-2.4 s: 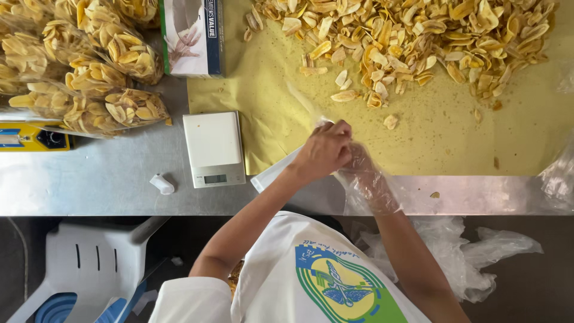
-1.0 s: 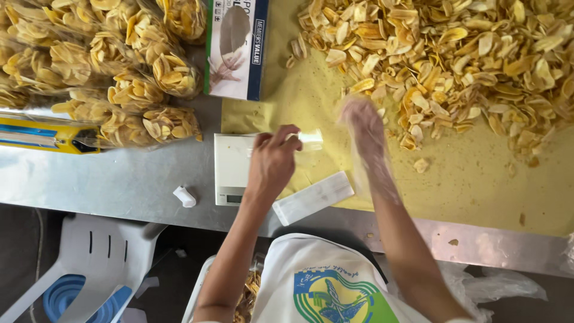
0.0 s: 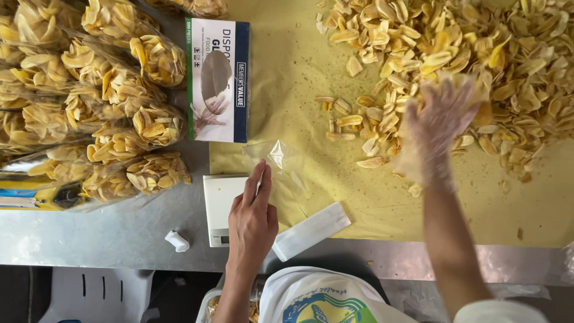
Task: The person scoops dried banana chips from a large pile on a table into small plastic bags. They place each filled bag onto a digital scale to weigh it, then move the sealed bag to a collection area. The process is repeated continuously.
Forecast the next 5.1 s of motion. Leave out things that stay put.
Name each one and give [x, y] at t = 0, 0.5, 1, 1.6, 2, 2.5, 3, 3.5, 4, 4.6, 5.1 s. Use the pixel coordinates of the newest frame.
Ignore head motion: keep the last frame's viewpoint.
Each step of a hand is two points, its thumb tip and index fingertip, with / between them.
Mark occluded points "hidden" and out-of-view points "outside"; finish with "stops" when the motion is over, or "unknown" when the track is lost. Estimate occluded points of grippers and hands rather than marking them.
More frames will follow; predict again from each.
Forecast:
small clear plastic bag: [280, 166] [299, 185] [313, 200] [352, 186] [405, 161] [420, 148] [407, 153] [451, 172] [416, 160] [420, 154] [423, 170]
left hand: [263, 206]/[266, 166] [273, 221]/[280, 184] [287, 236]/[297, 200] [324, 215]/[329, 176] [373, 194]/[386, 155] [395, 182]/[410, 141] [418, 174]/[430, 135] [427, 192]/[450, 164] [398, 176]/[410, 146] [410, 177]/[418, 141] [397, 178]/[422, 153]
right hand: [407, 89]/[425, 71] [346, 118]/[351, 93] [318, 188]/[318, 173] [416, 167]/[387, 167] [435, 150]/[404, 114] [493, 155]/[473, 122] [497, 168]/[494, 147] [466, 208]/[433, 197] [503, 131]/[475, 101] [523, 167]/[502, 138] [435, 203]/[402, 199]

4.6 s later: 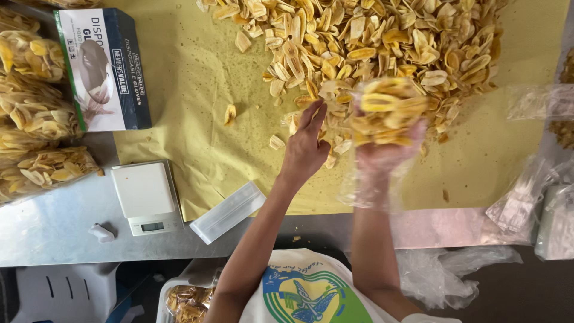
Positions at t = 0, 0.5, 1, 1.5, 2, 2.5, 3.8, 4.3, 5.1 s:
small clear plastic bag: [325, 121] [310, 134] [311, 139] [328, 122] [330, 123] [301, 149] [155, 188] stops
left hand: [319, 146]/[322, 108] [290, 146]/[306, 117] [286, 163]/[301, 121] [321, 149]/[325, 108] [325, 149]/[323, 109] [284, 170]/[293, 138] [132, 211]/[115, 192] [115, 245]/[100, 228] [117, 252]/[100, 241]
right hand: [411, 120]/[390, 92] [369, 173]/[340, 174] [398, 75]/[368, 52] [454, 100]/[431, 83] [387, 115]/[404, 97] [393, 156]/[401, 148] [307, 116]/[315, 96] [284, 66]/[285, 59] [263, 53]/[251, 44]

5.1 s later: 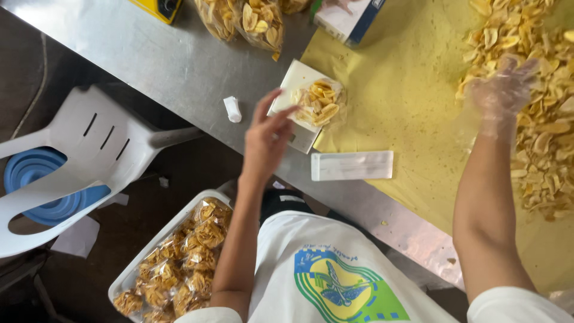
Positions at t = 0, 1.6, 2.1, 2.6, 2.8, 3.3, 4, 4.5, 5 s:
small clear plastic bag: [319, 101] outside hidden hidden hidden hidden hidden hidden hidden
small clear plastic bag: hidden hidden hidden hidden hidden hidden hidden [375, 157] [359, 137]
left hand: [290, 125]/[298, 106] outside outside [357, 168]/[366, 146] [358, 157]/[364, 141] [355, 166]/[360, 155] [356, 164]/[372, 156] [370, 158]/[361, 161] [391, 148]/[385, 149]
right hand: [481, 70]/[486, 58] [354, 117]/[358, 118] [370, 134]/[373, 133] [408, 235]/[407, 223] [406, 237]/[411, 232] [408, 243]/[414, 236] [407, 234]/[412, 224] [390, 175]/[390, 167] [395, 165]/[392, 161]

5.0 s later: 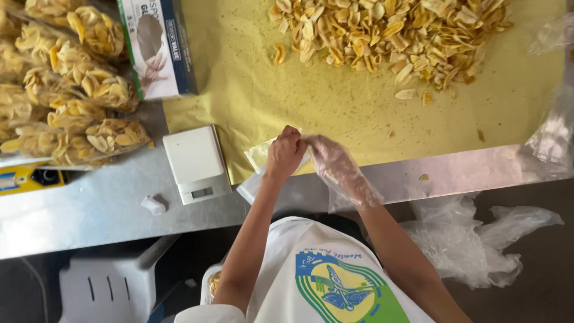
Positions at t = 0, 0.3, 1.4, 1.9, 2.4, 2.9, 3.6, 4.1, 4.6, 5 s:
small clear plastic bag: [267, 154] [313, 122] [348, 107] [367, 68] [384, 39] [379, 49] [379, 59] [372, 51] [373, 57] [387, 63]
left hand: [302, 139]/[300, 142] [344, 150]/[340, 150] [384, 137]/[391, 129] [349, 81]/[355, 63] [377, 73]/[380, 35] [389, 69]/[387, 30] [366, 79]/[371, 43] [366, 76]/[365, 43] [374, 76]/[371, 38] [380, 79]/[379, 38]
right hand: [314, 152]/[311, 150] [327, 143]/[318, 138] [378, 113]/[355, 110] [463, 83]/[426, 87] [448, 23]/[421, 10] [482, 17]/outside [528, 86]/[498, 86] [451, 5]/[438, 2] outside [424, 50]/[424, 34]

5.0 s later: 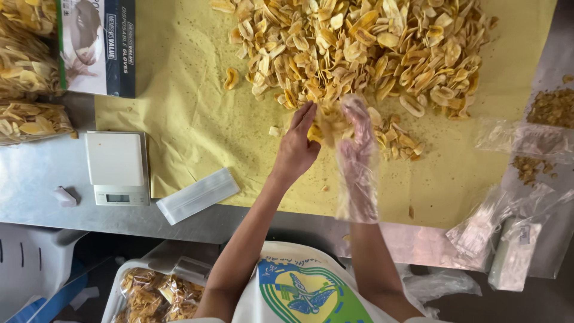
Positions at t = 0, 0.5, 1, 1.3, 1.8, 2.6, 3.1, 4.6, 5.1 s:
small clear plastic bag: [318, 128] [289, 152] [270, 191] [266, 203] [252, 189] [152, 177] [54, 187] [1, 222] [1, 222]
handful of banana chips: hidden hidden hidden [388, 98] [353, 117] [360, 124] [358, 121] [258, 149] hidden
left hand: [310, 143]/[314, 102] [276, 161]/[283, 126] [258, 183]/[267, 154] [250, 194]/[258, 167] [240, 184]/[247, 159] [172, 171]/[166, 142] [95, 180]/[70, 149] [74, 218]/[65, 207] [96, 213]/[88, 200]
right hand: [350, 130]/[356, 112] [441, 172]/[447, 169] [426, 144]/[438, 134] [389, 110]/[401, 102] [350, 134]/[362, 105] [364, 139]/[369, 115] [360, 134]/[370, 116] [242, 149]/[246, 140] [131, 155]/[138, 131]

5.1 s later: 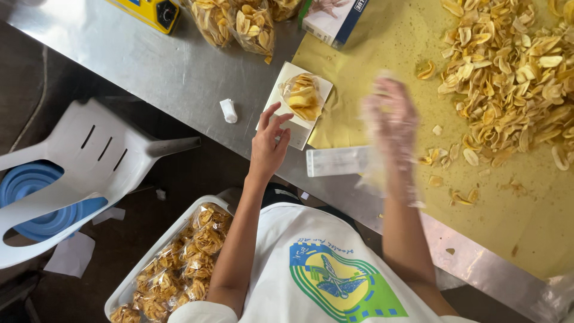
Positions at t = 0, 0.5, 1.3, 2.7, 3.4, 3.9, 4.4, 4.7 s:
small clear plastic bag: [301, 96] [301, 96] [301, 96] [265, 48] outside outside hidden hidden
left hand: [287, 131]/[292, 117] [256, 145]/[259, 133] [257, 143]/[260, 132] [244, 25]/[260, 5] outside outside [323, 122]/[323, 116] [332, 179]/[338, 158]
right hand: [374, 101]/[386, 86] [462, 166]/[483, 165] [421, 142]/[426, 133] [383, 165]/[387, 154] [326, 125]/[332, 123] [330, 123]/[337, 122] [358, 181]/[365, 177] [380, 233]/[387, 227]

